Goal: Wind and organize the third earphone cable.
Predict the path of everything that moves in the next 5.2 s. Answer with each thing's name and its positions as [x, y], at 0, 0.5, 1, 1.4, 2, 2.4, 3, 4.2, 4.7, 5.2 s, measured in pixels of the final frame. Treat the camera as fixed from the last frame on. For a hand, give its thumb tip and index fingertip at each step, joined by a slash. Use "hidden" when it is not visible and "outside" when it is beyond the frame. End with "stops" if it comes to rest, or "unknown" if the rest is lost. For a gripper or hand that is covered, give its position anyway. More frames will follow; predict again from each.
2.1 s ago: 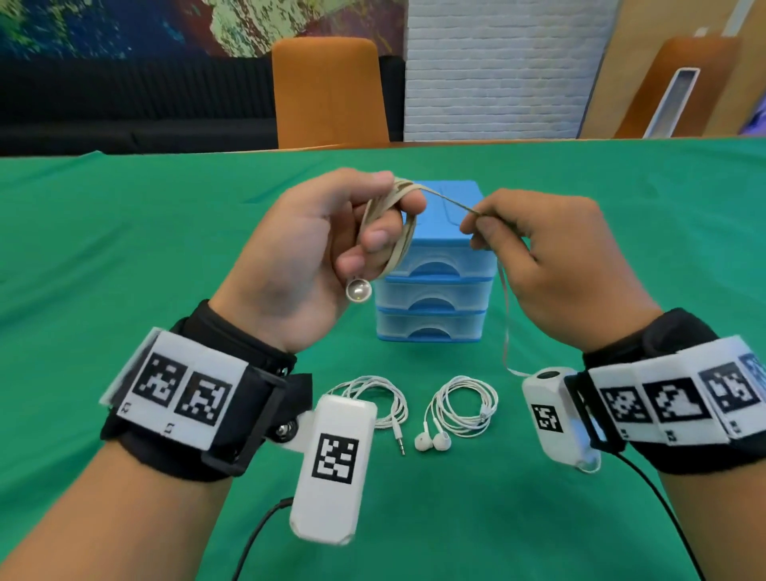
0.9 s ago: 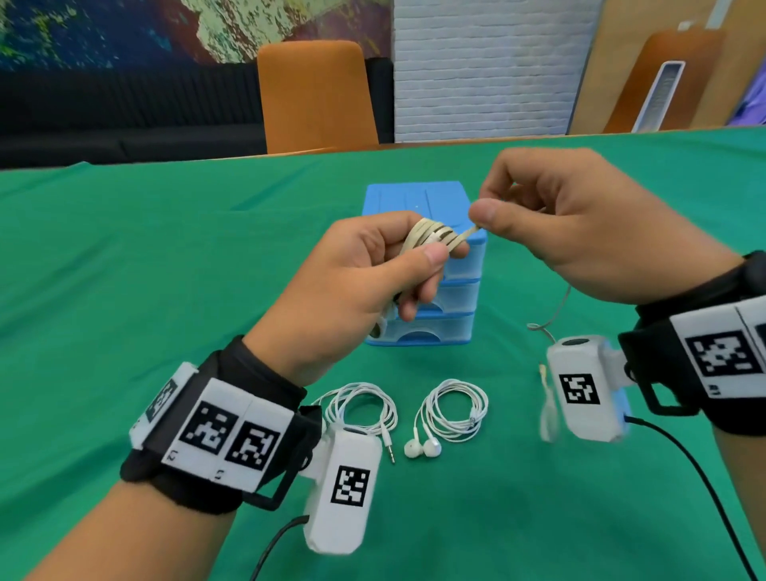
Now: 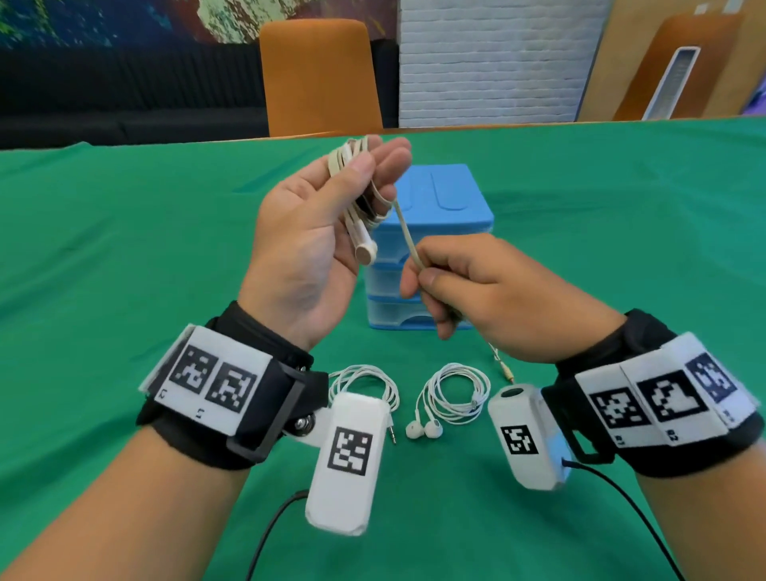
beige earphones: [357, 186] [438, 199] [373, 193] [416, 196] [361, 183] [402, 247] [422, 255] [437, 239] [428, 245] [427, 238]
left hand: [365, 160]/[378, 143] [425, 203]/[440, 225] [386, 160]/[411, 152] [416, 209]/[423, 228] [367, 159]/[386, 146] [410, 195]/[428, 254] [429, 226]/[455, 235] [431, 233]/[421, 208] [416, 233]/[422, 223] [414, 227]/[419, 214]
right hand: [425, 271]/[415, 296] [479, 211]/[489, 254] [426, 216]/[440, 261] [433, 202]/[452, 233] [422, 242]/[415, 266] [423, 233]/[435, 233] [434, 210]/[447, 211] [435, 204]/[449, 203] [460, 226]/[460, 216] [449, 215]/[433, 214]

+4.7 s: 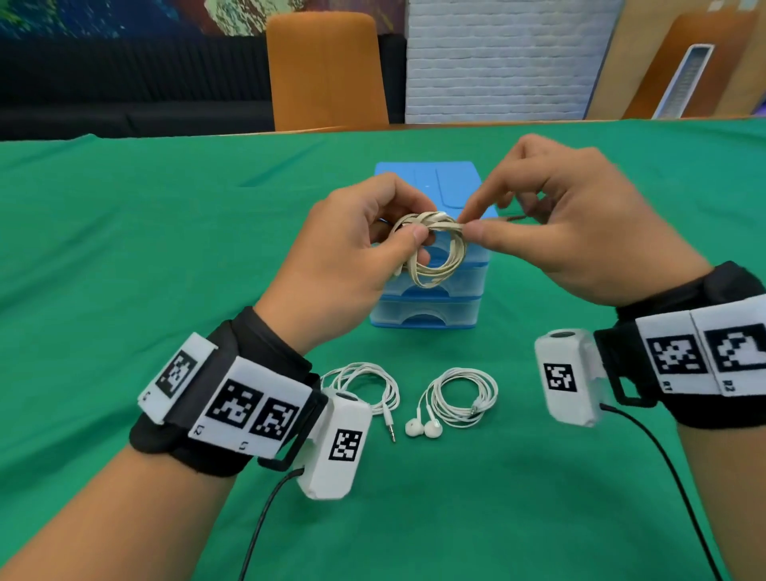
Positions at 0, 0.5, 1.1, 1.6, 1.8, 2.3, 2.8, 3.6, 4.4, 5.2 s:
beige earphones: [431, 246] [424, 227] [437, 213] [444, 204] [450, 203] [457, 184] [444, 191] [428, 191] [399, 192] [529, 226]
left hand: [419, 233]/[425, 223] [418, 226]/[422, 214] [422, 221]/[428, 200] [424, 221]/[436, 204] [426, 211]/[437, 189] [440, 226]/[449, 190] [427, 215]/[441, 182] [414, 211]/[427, 186] [383, 196]/[405, 167] [433, 237]/[458, 220]
right hand: [463, 227]/[464, 216] [453, 215]/[436, 214] [444, 222]/[446, 190] [456, 226]/[443, 187] [453, 214]/[443, 183] [475, 207]/[460, 194] [464, 206]/[440, 169] [439, 232]/[437, 202] [428, 251]/[432, 195] [446, 237]/[450, 226]

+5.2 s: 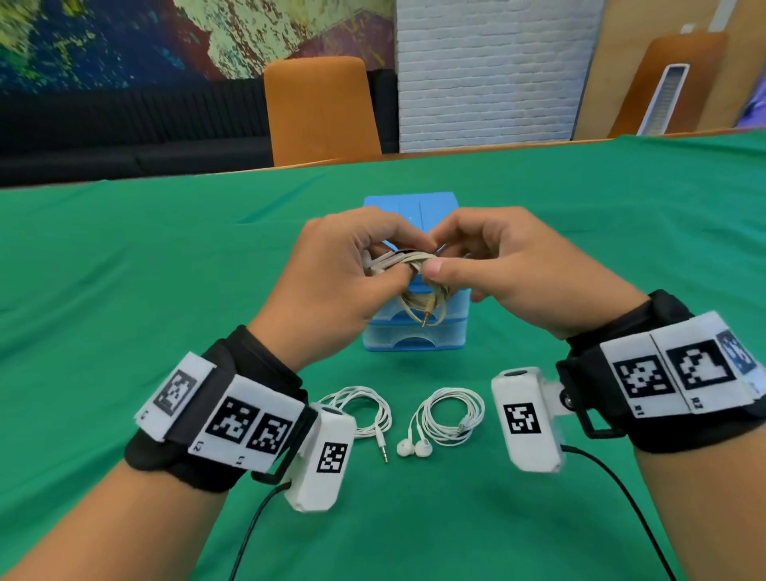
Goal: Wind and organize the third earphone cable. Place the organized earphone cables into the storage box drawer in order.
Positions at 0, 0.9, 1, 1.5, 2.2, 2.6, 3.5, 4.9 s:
beige earphones: [415, 284] [573, 415] [566, 411] [542, 435] stops
clear plastic drawer: hidden [415, 269] [415, 269] [415, 269] [415, 269] [415, 269] [414, 328] [418, 346]
left hand: [409, 268]/[430, 252] [461, 334]/[456, 318] [447, 332]/[446, 325] [423, 320]/[429, 322] [382, 270]/[387, 270] [397, 259]/[391, 271] [394, 313]/[381, 316] [370, 238]/[387, 236]
right hand: [420, 268]/[424, 257] [536, 373]/[534, 360] [537, 368]/[535, 360] [536, 347]/[532, 341] [463, 277]/[418, 237] [467, 261]/[419, 231] [486, 241]/[418, 231] [544, 347]/[528, 334]

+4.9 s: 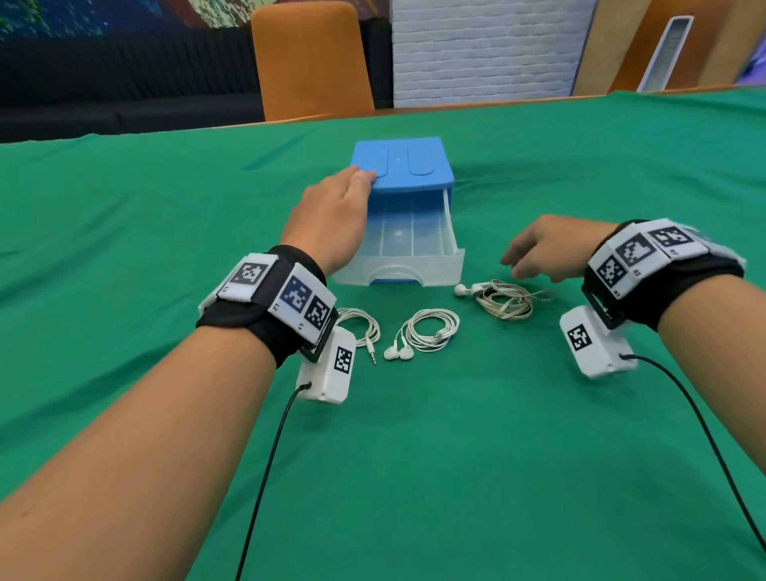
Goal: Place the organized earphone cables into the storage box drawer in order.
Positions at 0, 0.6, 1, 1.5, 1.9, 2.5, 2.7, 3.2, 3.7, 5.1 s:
beige earphones: [504, 300] [501, 304] [498, 301] [474, 153] [396, 243] [403, 242] [403, 242] [403, 242] [403, 242] hidden
clear plastic drawer: [402, 249] [402, 249] [402, 249] [402, 249] [402, 249] [402, 249] [396, 263] [398, 209] [397, 211] [396, 203]
left hand: [360, 169]/[377, 172] [361, 174]/[378, 171] [364, 172]/[377, 185] [360, 172]/[376, 167] [355, 171]/[379, 172] [356, 169]/[376, 168] [358, 170]/[378, 169] [361, 173]/[375, 169] [363, 175]/[375, 170] [370, 205]/[373, 176]
right hand: [514, 275]/[502, 266] [508, 295]/[508, 291] [508, 287]/[500, 286] [491, 135]/[487, 138] [410, 223]/[402, 225] [395, 208]/[398, 160] [412, 281]/[412, 173] [412, 227]/[409, 169] [433, 212]/[434, 208] [413, 196]/[419, 167]

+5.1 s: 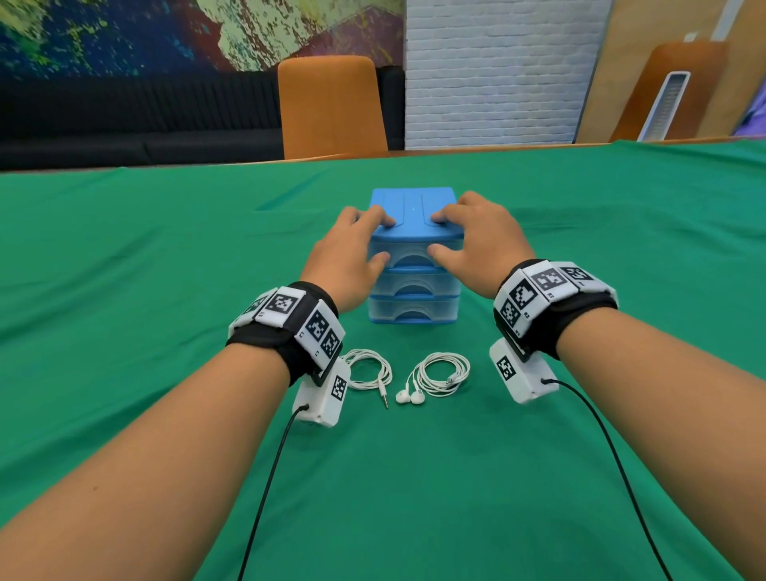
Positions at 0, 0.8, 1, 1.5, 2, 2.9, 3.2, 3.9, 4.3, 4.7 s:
white earphones: [439, 375] [439, 375] [437, 377] [520, 368] [512, 382] [512, 382] [512, 382] [508, 374] [506, 377] [512, 339]
clear plastic drawer: [414, 283] [414, 283] [414, 283] [414, 283] [419, 296] [414, 323] stops
left hand: [387, 252]/[391, 225] [399, 278]/[405, 281] [399, 271]/[404, 277] [394, 270]/[405, 279] [392, 281]/[402, 288] [386, 256]/[394, 265] [396, 224]/[398, 213] [387, 223]/[396, 246] [384, 222]/[396, 236] [387, 223]/[390, 234]
right hand: [429, 246]/[434, 218] [448, 350]/[463, 347] [451, 361]/[460, 351] [527, 345]/[532, 340] [472, 264]/[434, 231] [488, 254]/[441, 220] [515, 291]/[495, 286] [506, 348]/[506, 349] [507, 354]/[502, 354] [523, 314]/[513, 317]

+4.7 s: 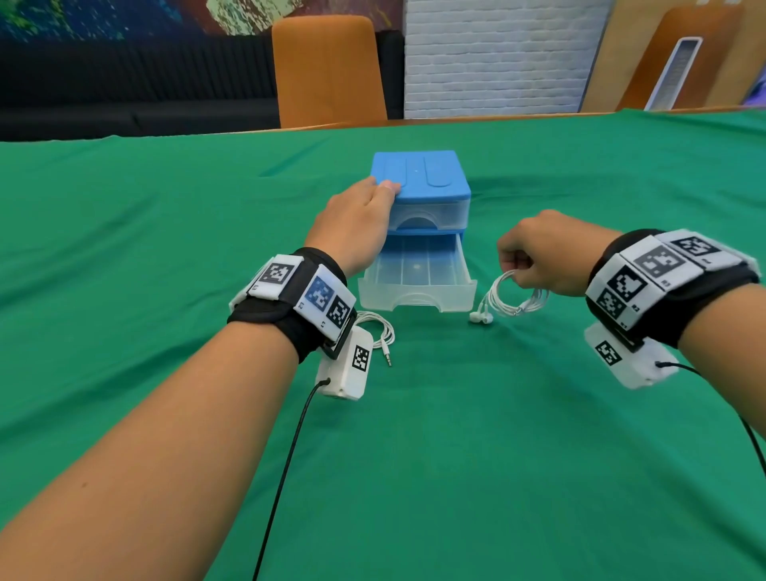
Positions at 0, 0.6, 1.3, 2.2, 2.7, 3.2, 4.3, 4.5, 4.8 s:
white earphones: [515, 295] [432, 224] [420, 274] hidden hidden hidden hidden hidden hidden
white earphones: [376, 331] [376, 331] [376, 331] [376, 331] [376, 331] [376, 331] [531, 313] [534, 309] [494, 306]
clear plastic drawer: [418, 281] [418, 281] [418, 281] [411, 252] [413, 247] stops
left hand: [391, 182]/[393, 195] [385, 180]/[398, 199] [389, 193]/[399, 182] [400, 255]/[397, 178] [398, 241]/[395, 189] [393, 231]/[393, 179] [382, 250]/[353, 238] [392, 253]/[384, 258] [389, 244]/[405, 270]
right hand: [524, 275]/[515, 277] [446, 196]/[443, 198] [431, 186]/[421, 168] [419, 251]/[425, 183] [432, 239]/[424, 188] [427, 227]/[421, 183] [541, 294]/[543, 299] [541, 296]/[539, 287] [455, 213]/[435, 183]

